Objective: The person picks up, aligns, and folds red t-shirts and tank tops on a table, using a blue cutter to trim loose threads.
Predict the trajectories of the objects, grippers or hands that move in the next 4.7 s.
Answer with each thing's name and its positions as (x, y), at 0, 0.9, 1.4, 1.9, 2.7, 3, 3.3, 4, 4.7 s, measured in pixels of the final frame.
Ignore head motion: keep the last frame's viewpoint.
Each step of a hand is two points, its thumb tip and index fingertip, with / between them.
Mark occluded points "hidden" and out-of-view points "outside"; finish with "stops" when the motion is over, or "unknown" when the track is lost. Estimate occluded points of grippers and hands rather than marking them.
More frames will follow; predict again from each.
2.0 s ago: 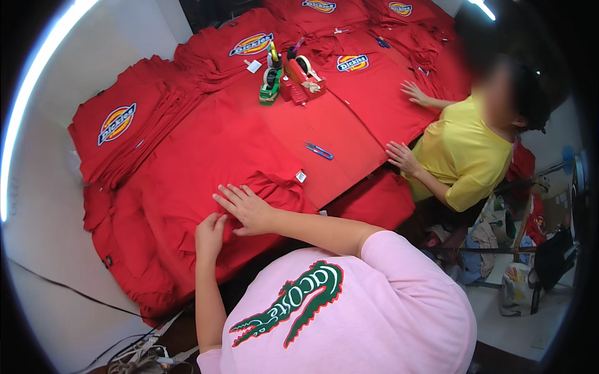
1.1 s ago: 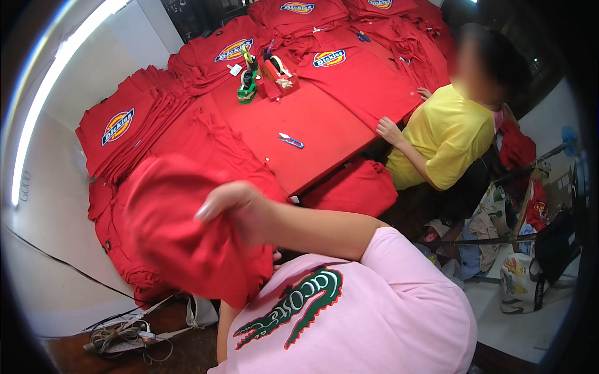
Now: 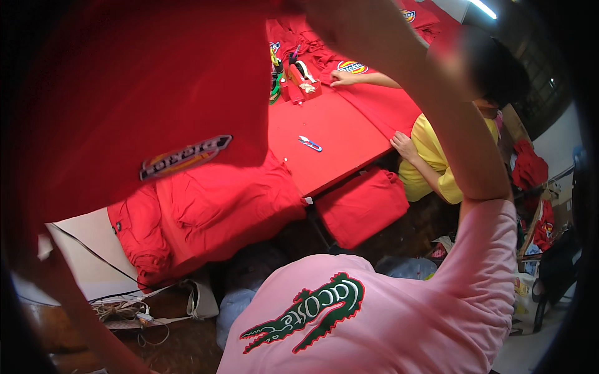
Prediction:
red Dickies tank top: (150, 103) (175, 153) (211, 138) (138, 72) (226, 165) (220, 165) (223, 175) (232, 180) (232, 180)
left hand: (58, 218)/(40, 209) (60, 191)/(62, 173) (46, 215)/(49, 201) unknown
right hand: (318, 15)/(314, 13) (213, 50)/(216, 51) (305, 12)/(302, 14) outside (301, 177)/(293, 163) (294, 158)/(285, 147) (313, 174)/(307, 174) (250, 177)/(248, 156) (234, 157)/(229, 141)

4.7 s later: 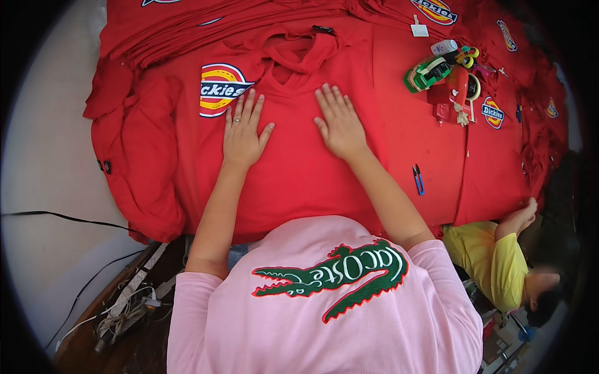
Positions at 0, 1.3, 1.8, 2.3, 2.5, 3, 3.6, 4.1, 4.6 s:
red Dickies tank top: (290, 140) (314, 157) (306, 229) (365, 125) (316, 138) (291, 133) (292, 120) (292, 120) (305, 118)
left hand: (273, 125)/(261, 96) (293, 235)/(241, 222) (162, 249)/(164, 218) (91, 254)/(67, 234) (192, 247)/(200, 223) (245, 190)/(246, 179) (239, 115)/(213, 96) (269, 88)/(257, 59) (271, 62)/(272, 48)
right hand: (315, 122)/(318, 93) (244, 237)/(212, 240) (553, 142)/(542, 130) (509, 162)/(514, 177) (423, 177)/(421, 180) (368, 155)/(368, 139) (341, 118)/(354, 92) (314, 87)/(331, 59) (415, 175)/(431, 161)

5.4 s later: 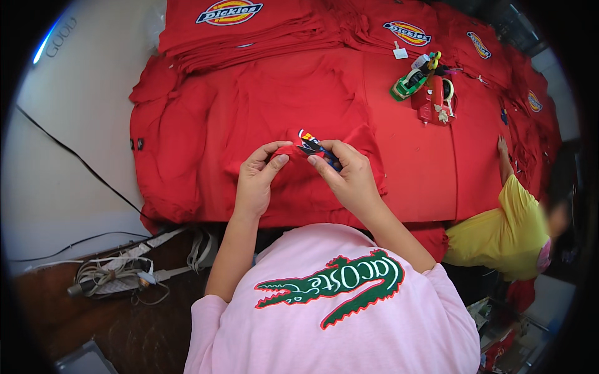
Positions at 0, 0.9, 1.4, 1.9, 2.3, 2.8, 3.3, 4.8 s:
red Dickies tank top: (304, 173) (308, 184) (308, 185) (305, 187) (308, 185) (311, 178) (307, 187) (306, 187)
blue thread cutter: (320, 153) (328, 169) (322, 165) (322, 168) (332, 165) (329, 221) (323, 175) (323, 178)
left hand: (284, 156)/(286, 143) (299, 168)/(306, 157) (298, 168)/(306, 158) (297, 167)/(302, 158) (296, 169)/(301, 159) (299, 172)/(302, 163) (295, 170)/(299, 161) (294, 173)/(300, 165)
right hand: (313, 161)/(320, 151) (321, 175)/(327, 170) (321, 168)/(322, 168) (313, 174)/(319, 167) (322, 167)/(326, 162) (307, 235)/(325, 231) (316, 181)/(324, 173) (317, 181)/(322, 174)

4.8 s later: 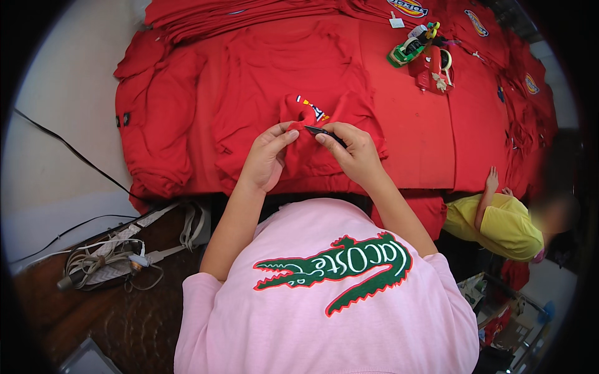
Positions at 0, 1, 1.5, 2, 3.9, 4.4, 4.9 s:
red Dickies tank top: (304, 150) (298, 125) (291, 121) (299, 111) hidden (293, 101) (292, 111)
blue thread cutter: (326, 136) (402, 138) (409, 147) stops
left hand: (293, 132)/(299, 123) (291, 163)/(288, 155) (300, 169)/(297, 160) (286, 148)/(282, 140) unknown
right hand: (319, 139)/(323, 133) (394, 142)/(400, 130) (314, 165)/(306, 154) (297, 141)/(299, 135) unknown

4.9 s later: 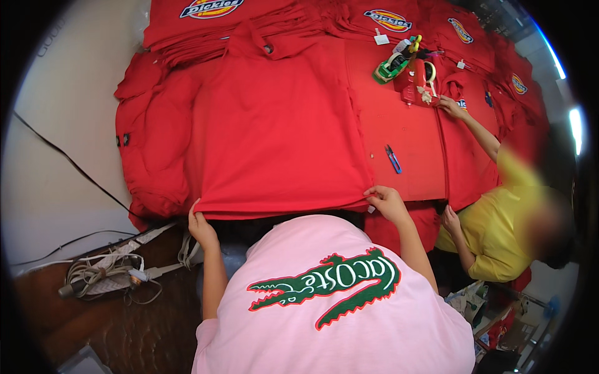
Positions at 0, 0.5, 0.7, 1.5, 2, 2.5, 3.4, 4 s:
red Dickies tank top: (281, 131) (304, 116) (304, 108) (325, 97) (342, 89) outside (297, 141) (294, 150)
left hand: (197, 208)/(200, 199) (275, 180)/(246, 165) (293, 176)/(279, 159) unknown
right hand: (368, 196)/(367, 190) (263, 164)/(252, 152) (264, 148)/(251, 139) unknown

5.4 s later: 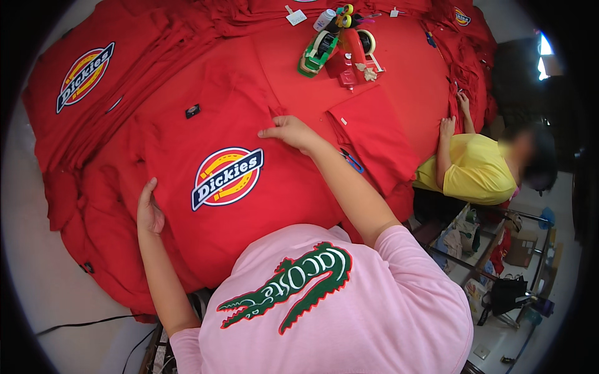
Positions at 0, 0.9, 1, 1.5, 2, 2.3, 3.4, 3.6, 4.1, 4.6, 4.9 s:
red Dickies tank top: (239, 187) (222, 173) (221, 174) (229, 181) (231, 178) (233, 182) (168, 243) stops
red Dickies shirt with white sticker: (374, 136) (374, 136) (374, 136) (374, 136) (374, 136) (374, 136) (312, 98) (242, 129) (228, 194) (256, 192) (228, 209)
left hand: (149, 178)/(159, 169) (89, 157)/(104, 136) (92, 153)/(106, 134) (119, 143)/(128, 139) (167, 220)/(168, 224) (149, 219)/(145, 216) (309, 211)/(294, 176) (224, 201)/(226, 185) (121, 224)/(134, 210) (237, 291)/(251, 271) (236, 225)/(252, 186)
right hand: (259, 135)/(260, 133) (265, 36)/(262, 36) (263, 36)/(259, 38) (254, 64)/(250, 68) (298, 153)/(306, 152) (307, 133)/(314, 126) (454, 106)/(446, 59) (392, 128)/(350, 91) (293, 116)/(268, 121) (269, 167)/(262, 160) (235, 204)/(221, 194)

